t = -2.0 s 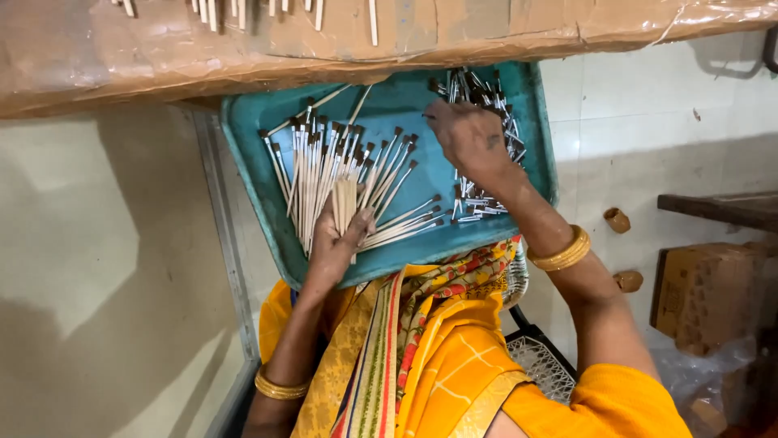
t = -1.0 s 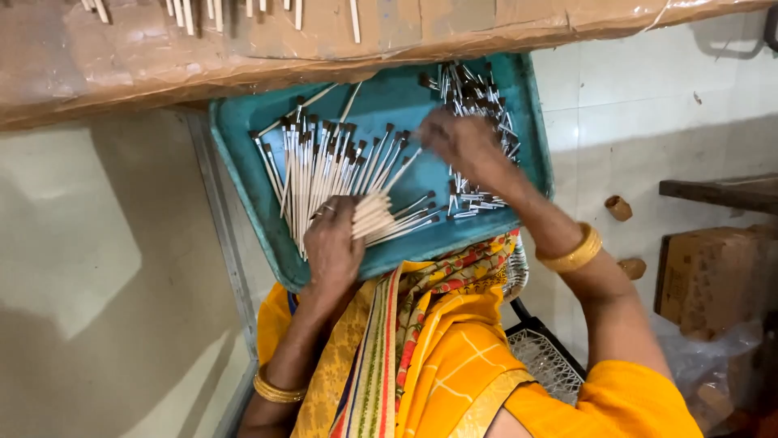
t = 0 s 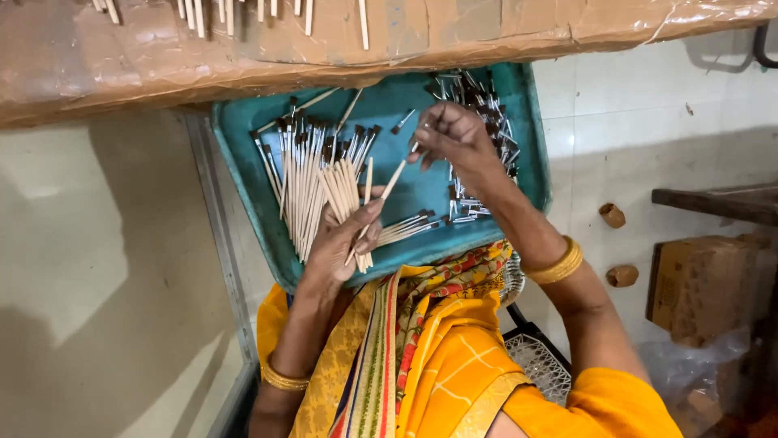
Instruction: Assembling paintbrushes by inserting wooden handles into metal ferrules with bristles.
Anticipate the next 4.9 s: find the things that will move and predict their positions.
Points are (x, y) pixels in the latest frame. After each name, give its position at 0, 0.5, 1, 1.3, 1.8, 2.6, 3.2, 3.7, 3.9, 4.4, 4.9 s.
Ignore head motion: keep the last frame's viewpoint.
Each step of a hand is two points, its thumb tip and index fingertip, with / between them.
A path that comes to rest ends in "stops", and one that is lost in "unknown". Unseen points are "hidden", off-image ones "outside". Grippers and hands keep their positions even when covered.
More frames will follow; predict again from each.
bundle of wooden handles: (346, 207) (353, 214) (350, 219) (322, 215) (347, 217) (345, 221) (339, 205) (353, 208) (357, 210) (333, 209) (346, 207)
metal ferrule with bristles: (415, 147) (423, 164) (396, 157) (383, 143) hidden hidden hidden hidden hidden hidden hidden
metal ferrule with bristles: (402, 122) (402, 122) (402, 122) (393, 106) (405, 170) hidden hidden hidden hidden hidden hidden
metal ferrule with bristles: hidden hidden hidden hidden hidden hidden (416, 118) (407, 171) hidden hidden hidden
metal ferrule with bristles: hidden hidden hidden hidden hidden hidden hidden hidden hidden (424, 117) (405, 170)
left hand: (373, 206)/(379, 189) (377, 217)/(388, 202) (354, 222)/(360, 205) (337, 222)/(344, 211) (372, 221)/(384, 204) (341, 231)/(343, 201) (363, 215)/(371, 197) (381, 217)/(385, 207) (355, 218)/(357, 202) (355, 212)/(363, 196) (379, 216)/(386, 201)
right hand: (421, 131)/(420, 130) (430, 144)/(432, 150) (402, 146)/(403, 139) (407, 125)/(400, 113) (417, 150)/(417, 153) (421, 130)/(428, 128) (418, 128)/(420, 120) (408, 160)/(412, 164) (420, 137)/(415, 131) (422, 117)/(425, 109) (407, 160)/(411, 161)

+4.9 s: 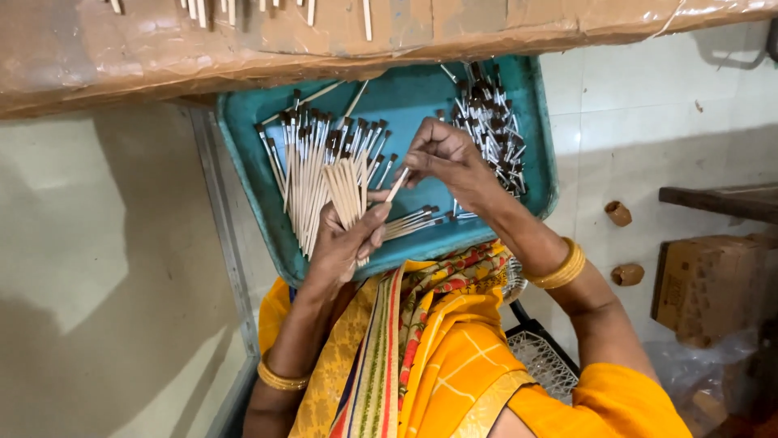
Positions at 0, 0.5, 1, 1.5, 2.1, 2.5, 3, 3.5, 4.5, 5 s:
bundle of wooden handles: (349, 203) (337, 207) (343, 201) (364, 203) (329, 205) (350, 203) (367, 206) (364, 179) (360, 204) (324, 213)
metal ferrule with bristles: hidden hidden (411, 140) (405, 169) (408, 105) (408, 105) (408, 105) hidden hidden hidden
metal ferrule with bristles: hidden hidden hidden hidden hidden hidden hidden hidden (414, 173) (404, 147)
left hand: (382, 213)/(389, 198) (351, 216)/(353, 203) (367, 205)/(374, 189) (382, 209)/(386, 195) (350, 207)/(356, 206) (375, 209)/(386, 195) (357, 211)/(361, 182) (361, 198)/(357, 168) (389, 213)/(395, 200) (337, 224)/(343, 216)
right hand: (411, 157)/(415, 158) (439, 92)/(439, 84) (418, 127)/(416, 128) (407, 157)/(410, 162) (442, 84)/(439, 61) (420, 141)/(423, 145) (422, 126)/(425, 130) (463, 69)/(464, 51) (419, 157)/(422, 162) (462, 87)/(451, 53)

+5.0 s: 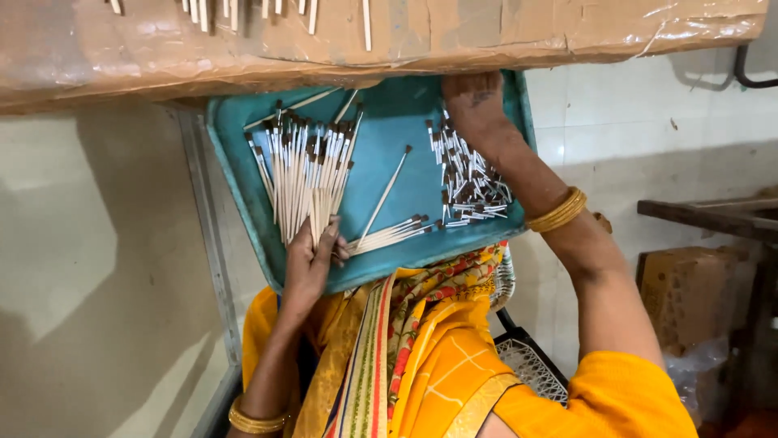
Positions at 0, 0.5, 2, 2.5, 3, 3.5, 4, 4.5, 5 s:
bundle of wooden handles: (320, 217) (315, 218) (359, 205) (362, 210) (327, 205) (350, 200) (351, 203) (359, 210) (326, 214)
left hand: (333, 227)/(339, 220) (334, 224)/(334, 216) (376, 213)/(378, 192) (366, 218)/(371, 199) (337, 214)/(345, 208) (372, 205)/(389, 191) (377, 215)/(385, 198) (386, 215)/(393, 204) (336, 224)/(342, 214)
right hand: (457, 95)/(447, 62) (447, 76)/(445, 65) (405, 163)/(408, 167) (403, 166)/(401, 174) (445, 96)/(437, 76) (424, 138)/(423, 144) (423, 146)/(425, 152) (416, 160)/(420, 161) (438, 111)/(439, 99)

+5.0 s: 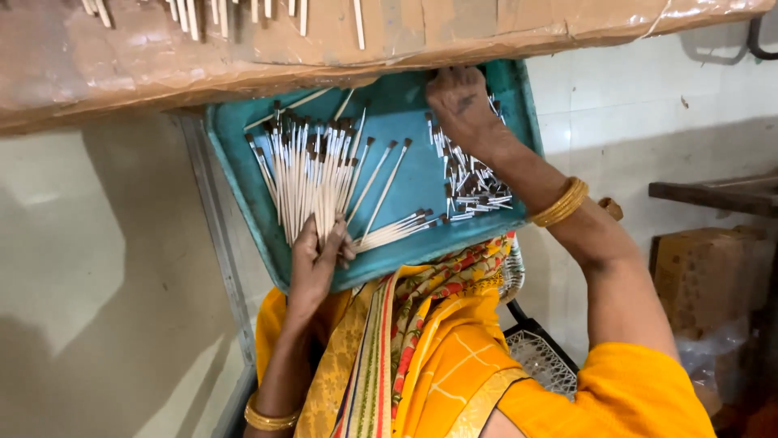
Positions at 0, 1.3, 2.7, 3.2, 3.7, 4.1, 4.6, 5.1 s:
bundle of wooden handles: (326, 217) (349, 195) (320, 211) (343, 203) (355, 209) (312, 216) (346, 202) (371, 206)
metal ferrule with bristles: hidden (408, 151) (393, 111) (393, 111) (393, 111) (393, 111) hidden hidden
metal ferrule with bristles: hidden hidden hidden (403, 153) (397, 171) (386, 148) hidden hidden
metal ferrule with bristles: hidden hidden hidden hidden hidden hidden (400, 157) (390, 177)
left hand: (336, 226)/(342, 216) (370, 205)/(383, 189) (337, 220)/(341, 211) (374, 213)/(378, 188) (374, 213)/(380, 201) (325, 225)/(328, 206) (361, 213)/(377, 195) (370, 217)/(373, 203)
right hand: (435, 107)/(435, 95) (419, 136)/(413, 139) (426, 88)/(419, 54) (407, 138)/(404, 143) (399, 161)/(401, 166) (441, 114)/(442, 96) (409, 139)/(406, 141) (393, 160)/(399, 166)

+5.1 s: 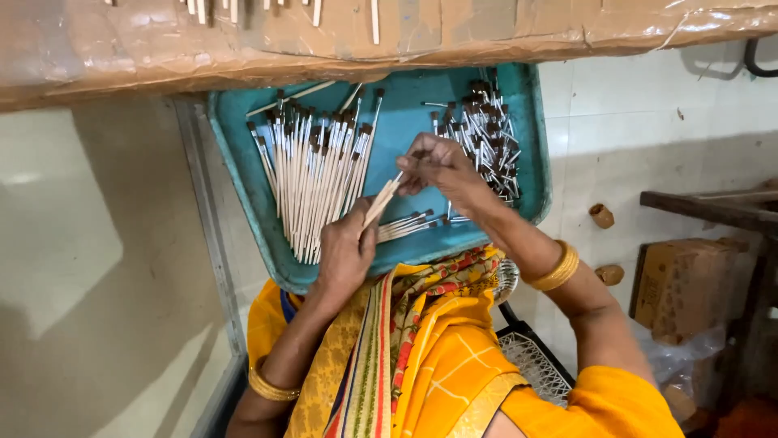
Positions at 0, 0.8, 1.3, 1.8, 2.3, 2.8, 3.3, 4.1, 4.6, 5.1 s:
bundle of wooden handles: (378, 204) (351, 201) (369, 200) (355, 203) (365, 198) (344, 208) (362, 202) (358, 218) (328, 210) hidden
metal ferrule with bristles: hidden hidden hidden (452, 82) (425, 160) hidden hidden hidden hidden hidden
metal ferrule with bristles: hidden hidden hidden hidden hidden hidden (406, 157) (408, 182) (401, 168) hidden
left hand: (377, 215)/(381, 201) (372, 211)/(384, 195) (365, 212)/(370, 193) (371, 216)/(373, 191) (382, 213)/(394, 199) (354, 215)/(354, 200) (366, 215)/(380, 197) (385, 224)/(388, 212) (337, 216)/(344, 206) (365, 220)/(378, 203)
right hand: (404, 158)/(409, 165) (423, 145)/(421, 147) (440, 119)/(443, 115) (452, 90)/(455, 75) (434, 144)/(431, 146) (420, 121)/(419, 111) (417, 139)/(414, 145) (412, 168)/(414, 171) (445, 145)/(437, 132) (418, 151)/(416, 154)

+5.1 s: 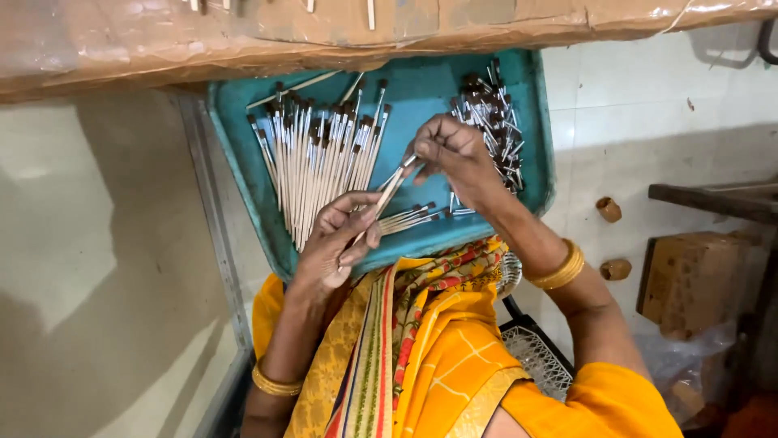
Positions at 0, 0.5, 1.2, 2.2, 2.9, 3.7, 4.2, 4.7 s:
bunch of assembled paintbrushes: (315, 167) (315, 167) (315, 167) (315, 167) (326, 175) (361, 148) (363, 151) (326, 156)
metal ferrule with bristles: (411, 159) (416, 167) (415, 187) hidden hidden hidden hidden hidden
wooden brush handle: (382, 202) (389, 203) (390, 217) hidden hidden hidden hidden hidden
left hand: (367, 213)/(380, 197) (373, 216)/(385, 206) (372, 236)/(387, 224) (281, 192)/(282, 189) (326, 151)/(279, 107) (353, 189)/(326, 136) (363, 189)/(344, 138) (341, 184)/(312, 136)
right hand: (420, 143)/(418, 147) (428, 145)/(425, 153) (421, 183)/(422, 176) (377, 81)/(364, 65) (403, 221)/(380, 182) (377, 203)/(369, 183) (392, 171)/(379, 162) (395, 184)/(380, 149)

